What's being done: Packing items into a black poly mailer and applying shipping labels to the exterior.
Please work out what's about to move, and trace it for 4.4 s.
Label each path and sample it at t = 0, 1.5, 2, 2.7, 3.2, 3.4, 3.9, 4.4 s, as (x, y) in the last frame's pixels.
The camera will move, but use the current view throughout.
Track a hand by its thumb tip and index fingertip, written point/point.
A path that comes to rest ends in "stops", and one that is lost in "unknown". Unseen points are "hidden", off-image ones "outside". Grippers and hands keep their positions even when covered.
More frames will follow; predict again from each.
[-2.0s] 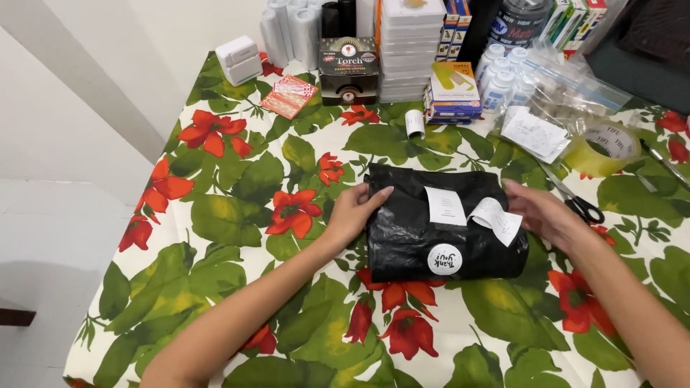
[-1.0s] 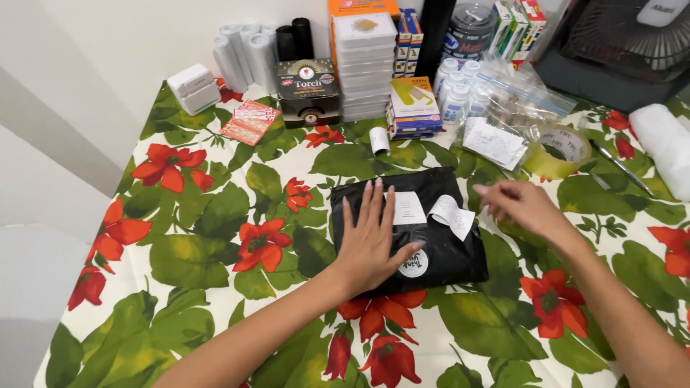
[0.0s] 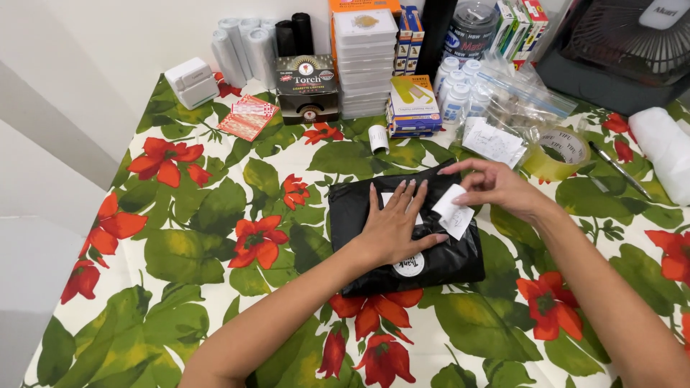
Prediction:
curled white paper label: (454, 210) (465, 219) (471, 213) (472, 207) (471, 207) (473, 208) (537, 182) (522, 196)
left hand: (445, 238)/(425, 184) (438, 236)/(436, 198) (438, 236)/(437, 196) (439, 237)/(436, 194) (439, 237)/(436, 193) (438, 237)/(436, 194) (435, 237)/(431, 195) (386, 180)/(368, 157)
right hand: (455, 203)/(445, 174) (481, 226)/(482, 185) (479, 219)/(473, 179) (479, 218)/(466, 178) (479, 218)/(467, 182) (481, 221)/(469, 184) (551, 199)/(544, 153) (524, 202)/(518, 170)

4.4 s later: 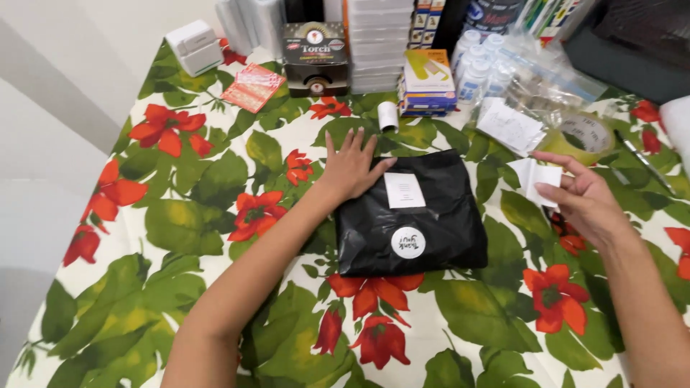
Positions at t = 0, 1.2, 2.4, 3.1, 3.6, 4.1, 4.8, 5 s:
black poly mailer with thank-you sticker: (410, 214) (407, 217) (410, 209) (408, 222) (414, 231) stops
curled white paper label: (538, 181) (507, 225) stops
left hand: (392, 160)/(375, 135) (340, 205)/(325, 186) (343, 159)/(332, 132) (352, 262)/(355, 229) (349, 294)/(348, 220) (350, 298)/(343, 221) (375, 185)/(365, 161) (367, 178)/(363, 172)
right hand: (536, 190)/(533, 156) (542, 210)/(549, 197) (460, 161)/(457, 135) (468, 228)/(473, 178) (485, 254)/(494, 208) (484, 257)/(482, 217) (397, 195)/(389, 170) (398, 192)/(393, 168)

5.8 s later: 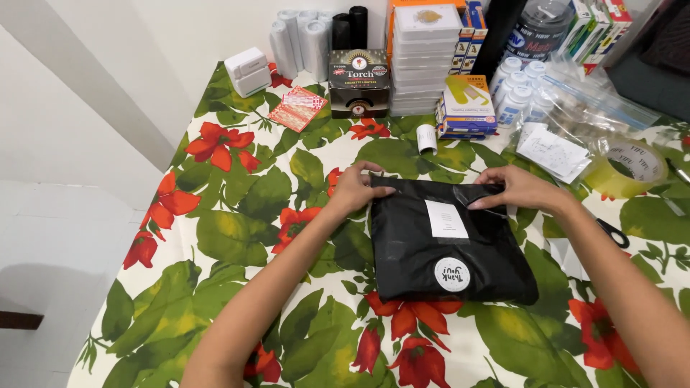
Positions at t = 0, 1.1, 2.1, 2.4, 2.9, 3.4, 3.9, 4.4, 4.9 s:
black poly mailer with thank-you sticker: (450, 239) (450, 248) (451, 247) (450, 247) (450, 249) (450, 259) (412, 268) stops
left hand: (390, 192)/(380, 174) (410, 287)/(401, 231) (384, 211)/(380, 191) (381, 210)/(379, 192) (380, 202)/(375, 190) (390, 229)/(384, 204) (370, 297)/(339, 233) (361, 240)/(350, 218) (364, 202)/(363, 196)
right hand: (471, 211)/(474, 196) (506, 237)/(514, 210) (489, 215)/(479, 202) (518, 200)/(518, 180) (585, 190)/(578, 175) (506, 303)/(524, 251) (473, 243)/(473, 205) (463, 289)/(455, 254) (405, 230)/(398, 207)

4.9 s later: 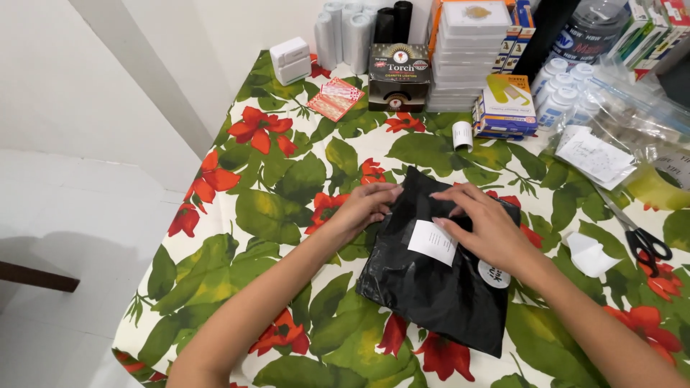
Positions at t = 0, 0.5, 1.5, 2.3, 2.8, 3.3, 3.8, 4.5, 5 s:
black poly mailer with thank-you sticker: (441, 260) (449, 265) (450, 265) (448, 266) (449, 265) (450, 259) (442, 256) (447, 260) (456, 257)
strip of clear tape: hidden (454, 195) (458, 207) (457, 210) (465, 194) (419, 187) (348, 179) hidden hidden
left hand: (398, 193)/(395, 188) (450, 225)/(460, 208) (473, 196)/(473, 182) (474, 194)/(469, 189) (477, 193)/(472, 185) (409, 172)/(413, 166) (304, 151)/(307, 142) (347, 153)/(331, 134) (381, 268)/(376, 249)
right hand: (440, 222)/(434, 199) (457, 183)/(469, 202) (479, 210)/(474, 199) (475, 215)/(477, 193) (486, 196)/(472, 188) (472, 200)/(484, 200) (487, 196)/(480, 190) (497, 196)/(494, 183) (540, 173)/(533, 168)

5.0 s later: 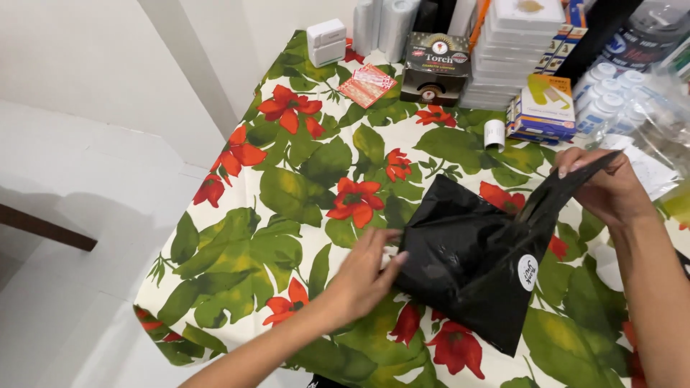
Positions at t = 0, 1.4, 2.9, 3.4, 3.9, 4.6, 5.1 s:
black poly mailer with thank-you sticker: (482, 253) (541, 303) (447, 241) (448, 244) (464, 252) (447, 244) (430, 232)
strip of clear tape: hidden (625, 331) (503, 340) hidden hidden hidden hidden
left hand: (405, 255)/(400, 237) (443, 180)/(439, 190) (516, 282)/(540, 267) (518, 319)/(547, 291) (422, 169)/(414, 137) (333, 161)/(333, 169) (362, 116)/(361, 120)
right hand: (581, 176)/(574, 170) outside (521, 363)/(532, 363) unknown

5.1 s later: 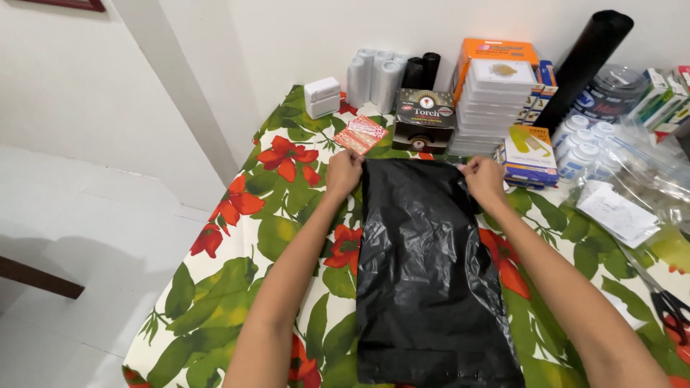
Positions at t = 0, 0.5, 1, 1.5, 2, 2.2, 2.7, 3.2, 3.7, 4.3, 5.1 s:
black poly mailer with thank-you sticker: (429, 269) (428, 266) (434, 277) (436, 292) (445, 259) (453, 235) (438, 230) stops
left hand: (360, 159)/(359, 162) (360, 288)/(386, 260) (367, 302)/(389, 297) (375, 339)/(390, 332) (389, 276)/(392, 278) (397, 206)/(393, 219) (405, 227)/(381, 215) (387, 184)/(372, 160) (383, 189)/(383, 178) (384, 191)/(381, 178) (437, 216)/(421, 186)
right hand: (458, 166)/(466, 171) (511, 289)/(482, 266) (510, 309)/(492, 303) (519, 365)/(503, 354) (512, 306)/(508, 292) (516, 234)/(509, 222) (483, 212)/(484, 212) (488, 200)/(487, 209) (481, 194)/(485, 202) (479, 192)/(486, 201) (466, 202)/(488, 197)

